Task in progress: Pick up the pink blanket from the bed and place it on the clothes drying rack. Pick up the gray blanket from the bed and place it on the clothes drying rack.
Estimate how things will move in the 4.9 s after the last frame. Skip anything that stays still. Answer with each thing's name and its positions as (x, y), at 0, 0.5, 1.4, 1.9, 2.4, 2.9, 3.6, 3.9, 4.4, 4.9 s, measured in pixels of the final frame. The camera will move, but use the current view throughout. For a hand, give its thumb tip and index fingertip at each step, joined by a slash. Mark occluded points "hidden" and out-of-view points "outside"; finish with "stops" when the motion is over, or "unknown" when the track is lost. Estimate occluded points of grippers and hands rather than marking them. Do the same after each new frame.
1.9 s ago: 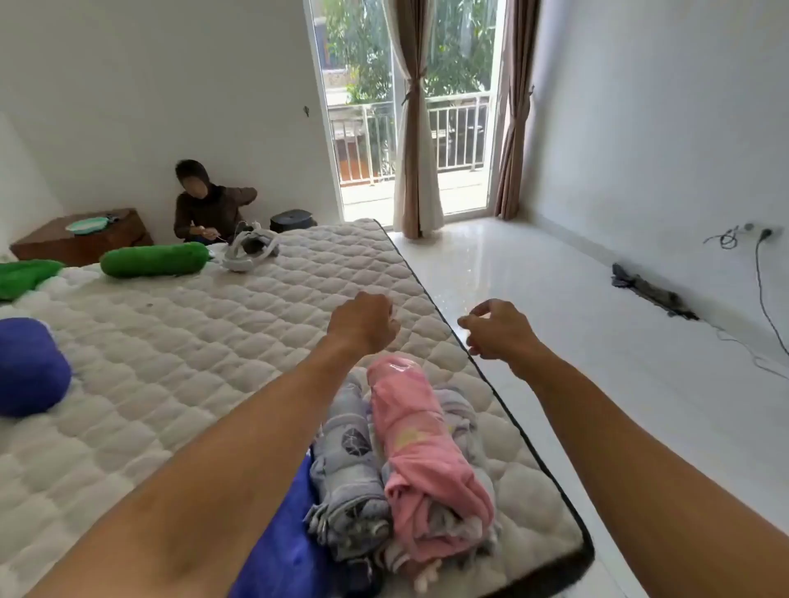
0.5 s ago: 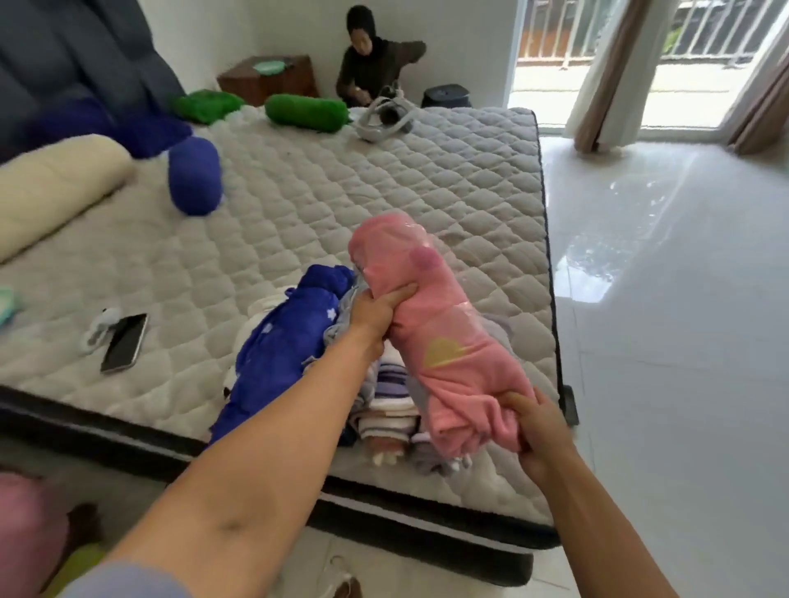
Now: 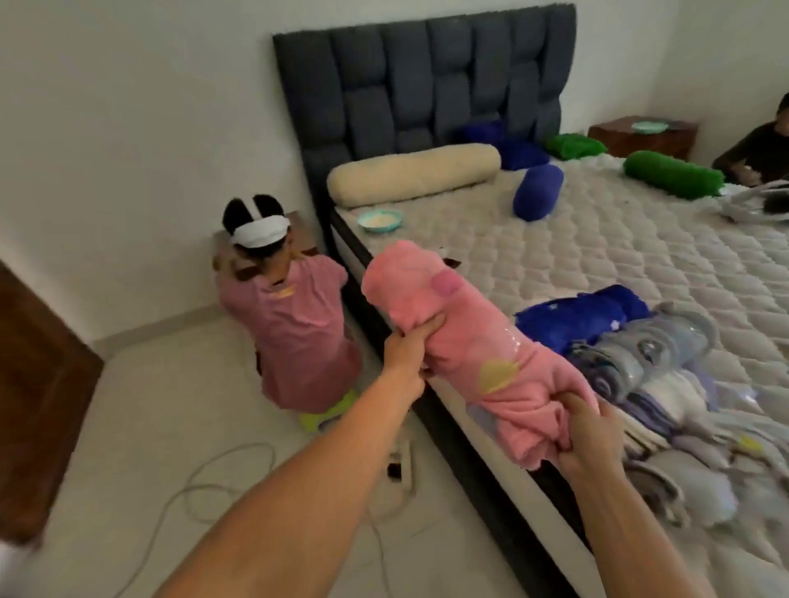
pink rolled blanket: (475, 351) outside outside outside outside outside stops
gray rolled blanket with diamond print: (644, 349) (644, 349) (644, 349) (644, 349) (644, 349) (644, 349) (644, 349) (644, 349) (644, 349) (663, 322)
left hand: (450, 314)/(430, 314) outside outside outside outside outside (433, 501)/(427, 510) (578, 448)/(571, 451) (605, 357)/(589, 367) (609, 355)/(595, 375)
right hand: (558, 400)/(553, 388) (108, 466)/(127, 441) outside outside outside outside (532, 583)/(530, 575) (676, 524)/(674, 523) (672, 367)/(679, 372) (688, 312)/(712, 313)

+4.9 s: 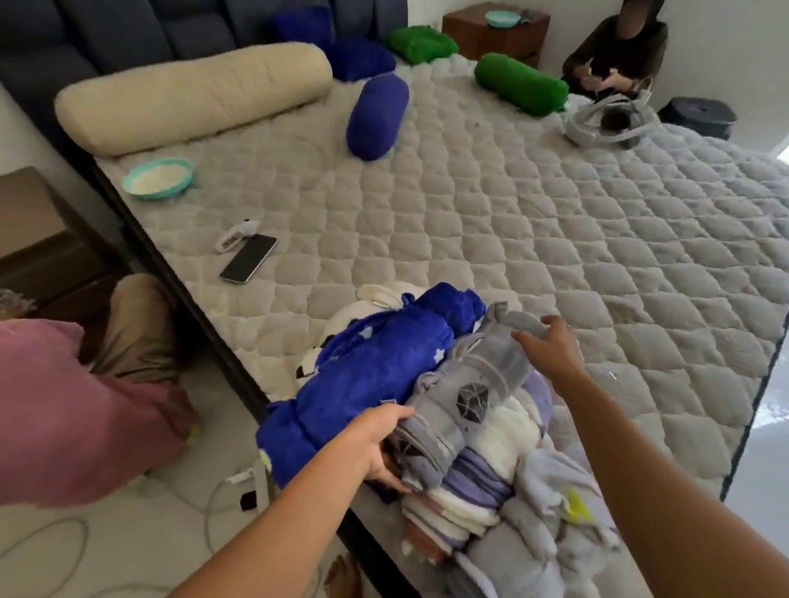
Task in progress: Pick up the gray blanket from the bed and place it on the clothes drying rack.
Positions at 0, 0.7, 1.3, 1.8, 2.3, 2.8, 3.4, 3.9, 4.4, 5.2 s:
gray rolled blanket with diamond print: (469, 395) (475, 416) outside hidden hidden hidden hidden hidden hidden hidden
left hand: (419, 414)/(410, 433) (413, 434)/(398, 447) outside unknown
right hand: (510, 328)/(538, 317) (540, 344)/(554, 358) outside unknown

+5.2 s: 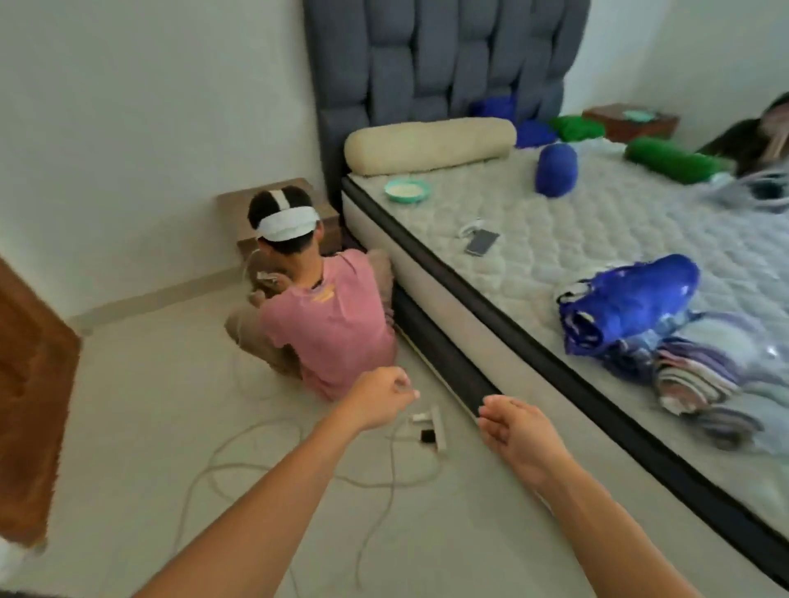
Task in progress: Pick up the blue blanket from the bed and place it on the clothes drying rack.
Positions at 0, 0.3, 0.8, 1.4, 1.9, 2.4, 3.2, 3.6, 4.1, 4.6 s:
blue rolled blanket with stars: (631, 302) (631, 302) (631, 302) (626, 298) (622, 300) (630, 289) (474, 413) outside outside hidden
left hand: (420, 395)/(411, 392) (608, 380)/(601, 382) (621, 299)/(586, 312) (599, 289)/(592, 303) (596, 291)/(586, 307) (589, 287)/(582, 301) (425, 556)/outside outside unknown
right hand: (485, 408)/(481, 406) (723, 403)/(721, 401) (734, 342)/(738, 338) (670, 254)/(681, 257) (655, 262)/(663, 274) (670, 258)/(676, 265) (516, 338)/(500, 346) (410, 492)/(384, 498) outside outside

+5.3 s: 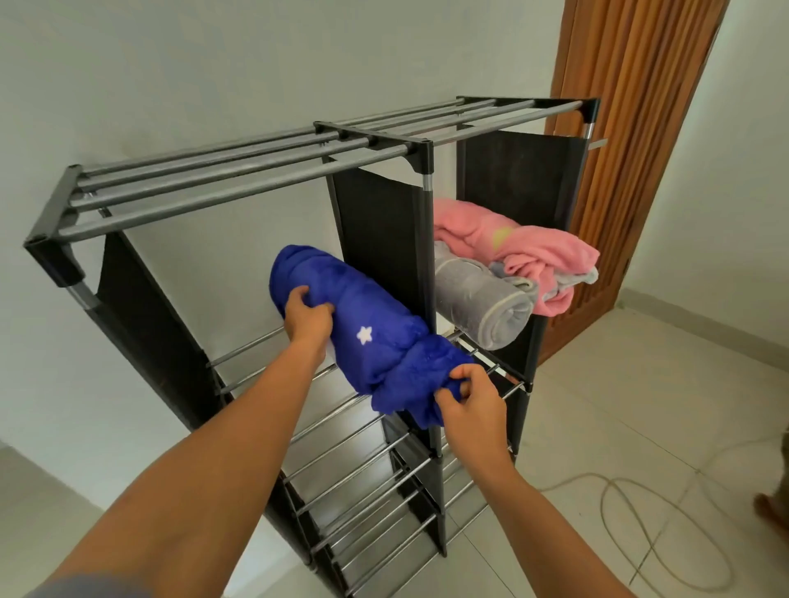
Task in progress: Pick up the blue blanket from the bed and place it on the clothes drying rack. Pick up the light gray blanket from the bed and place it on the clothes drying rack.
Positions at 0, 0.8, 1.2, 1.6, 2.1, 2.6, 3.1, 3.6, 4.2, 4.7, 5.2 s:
blue rolled blanket with stars: (370, 333) (377, 353) stops
light gray rolled blanket with yellow mark: hidden hidden hidden hidden hidden hidden hidden hidden outside (496, 555) (330, 403)
left hand: (329, 309)/(312, 288) (613, 438)/(613, 428) outside unknown
right hand: (439, 391)/(444, 377) (676, 549)/(691, 541) unknown

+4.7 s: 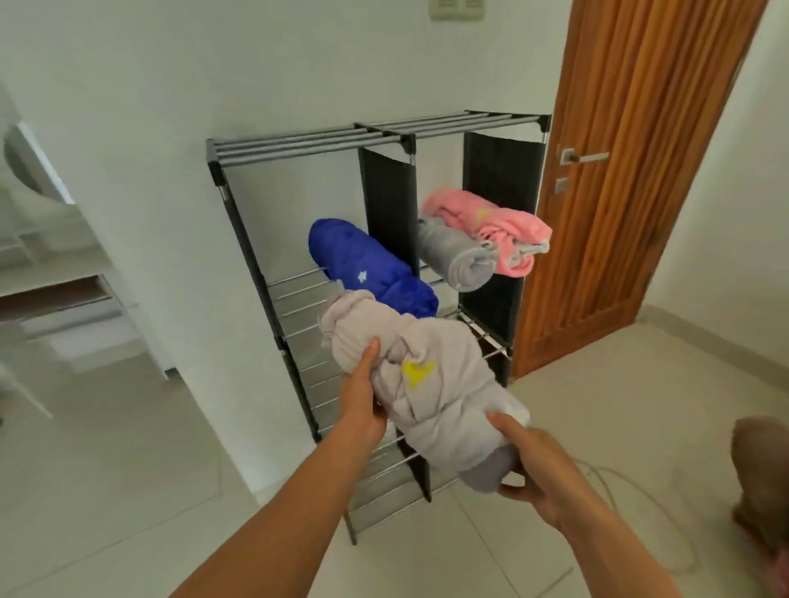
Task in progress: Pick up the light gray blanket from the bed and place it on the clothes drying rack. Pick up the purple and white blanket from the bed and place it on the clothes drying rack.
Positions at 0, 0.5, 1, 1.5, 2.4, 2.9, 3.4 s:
light gray rolled blanket with yellow mark: (422, 385) (340, 297) (322, 292) (317, 290) (304, 276) hidden hidden
left hand: (385, 336)/(378, 341) (312, 244)/(296, 263) (301, 242)/(271, 264) (306, 249)/(295, 267) (350, 283)/(335, 263) outside unknown
right hand: (483, 414)/(491, 421) (381, 317)/(381, 336) (319, 319)/(352, 304) (322, 307)/(344, 294) (385, 345)/(403, 337) outside unknown

